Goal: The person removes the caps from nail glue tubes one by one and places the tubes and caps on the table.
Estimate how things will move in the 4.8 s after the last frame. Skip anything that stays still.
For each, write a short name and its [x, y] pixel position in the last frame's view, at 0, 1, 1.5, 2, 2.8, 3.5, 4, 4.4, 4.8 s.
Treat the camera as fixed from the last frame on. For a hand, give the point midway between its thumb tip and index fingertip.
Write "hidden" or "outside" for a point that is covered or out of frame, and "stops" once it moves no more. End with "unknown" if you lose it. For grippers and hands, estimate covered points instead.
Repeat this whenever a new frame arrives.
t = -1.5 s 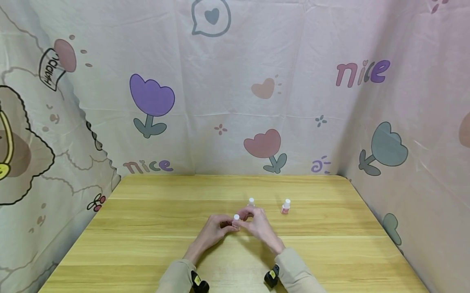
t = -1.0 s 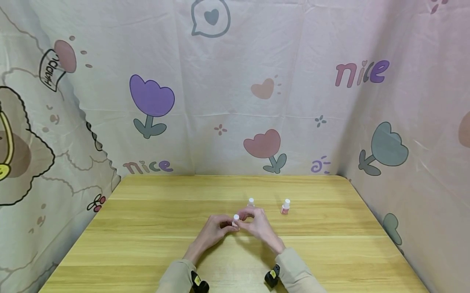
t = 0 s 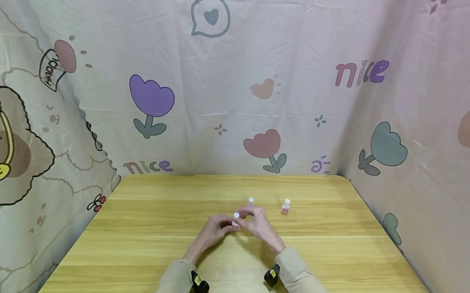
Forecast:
white glue cap with brush: [236, 216] [238, 215] [239, 214] [240, 213] [243, 211] [246, 208] stops
right hand: [230, 221] [231, 220] [233, 219] [233, 217] [237, 214] [242, 211] stops

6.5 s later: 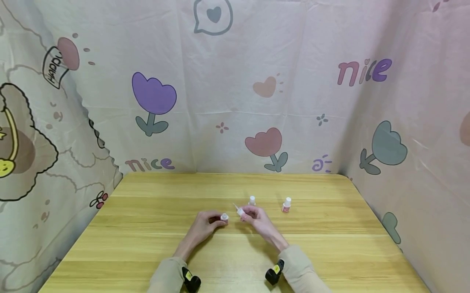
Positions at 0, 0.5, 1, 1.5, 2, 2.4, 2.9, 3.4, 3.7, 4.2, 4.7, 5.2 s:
small nail glue bottle with pink label: [224, 218] [220, 215] [216, 212] [213, 209] [212, 207] stops
white glue cap with brush: [241, 212] [236, 211] [230, 210] [226, 208] [224, 206] stops
left hand: [222, 223] [217, 219] [213, 216] [210, 212] [209, 210] [207, 209] [207, 209] [207, 209] [204, 209] [197, 202] [202, 208] [217, 214]
right hand: [235, 216] [230, 215] [223, 214] [220, 212] [218, 210] [216, 209] [216, 209] [216, 209] [217, 209] [225, 216] [240, 221] [255, 219]

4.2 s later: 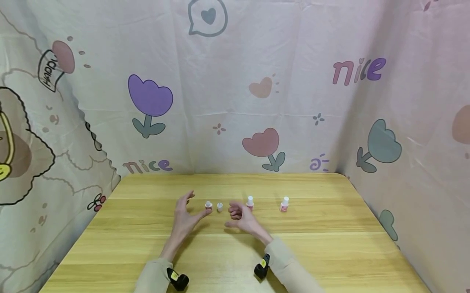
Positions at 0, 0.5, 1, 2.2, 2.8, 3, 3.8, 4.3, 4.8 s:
left hand: [195, 203] [200, 209] [215, 214] [241, 210] [243, 208] [244, 207] [246, 207] stops
right hand: [223, 216] [238, 222] [253, 219] [261, 218] stops

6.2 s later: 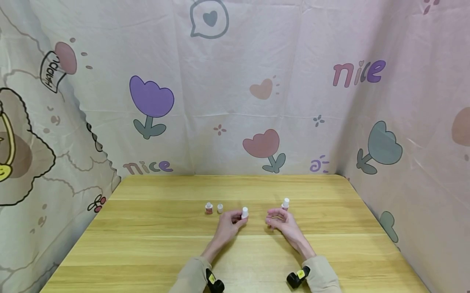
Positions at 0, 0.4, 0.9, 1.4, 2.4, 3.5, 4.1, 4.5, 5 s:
left hand: [243, 220] [242, 223] [241, 224] [241, 224] [240, 228] stops
right hand: [263, 219] [262, 219] [259, 220] [258, 221] [250, 221] [240, 221] stops

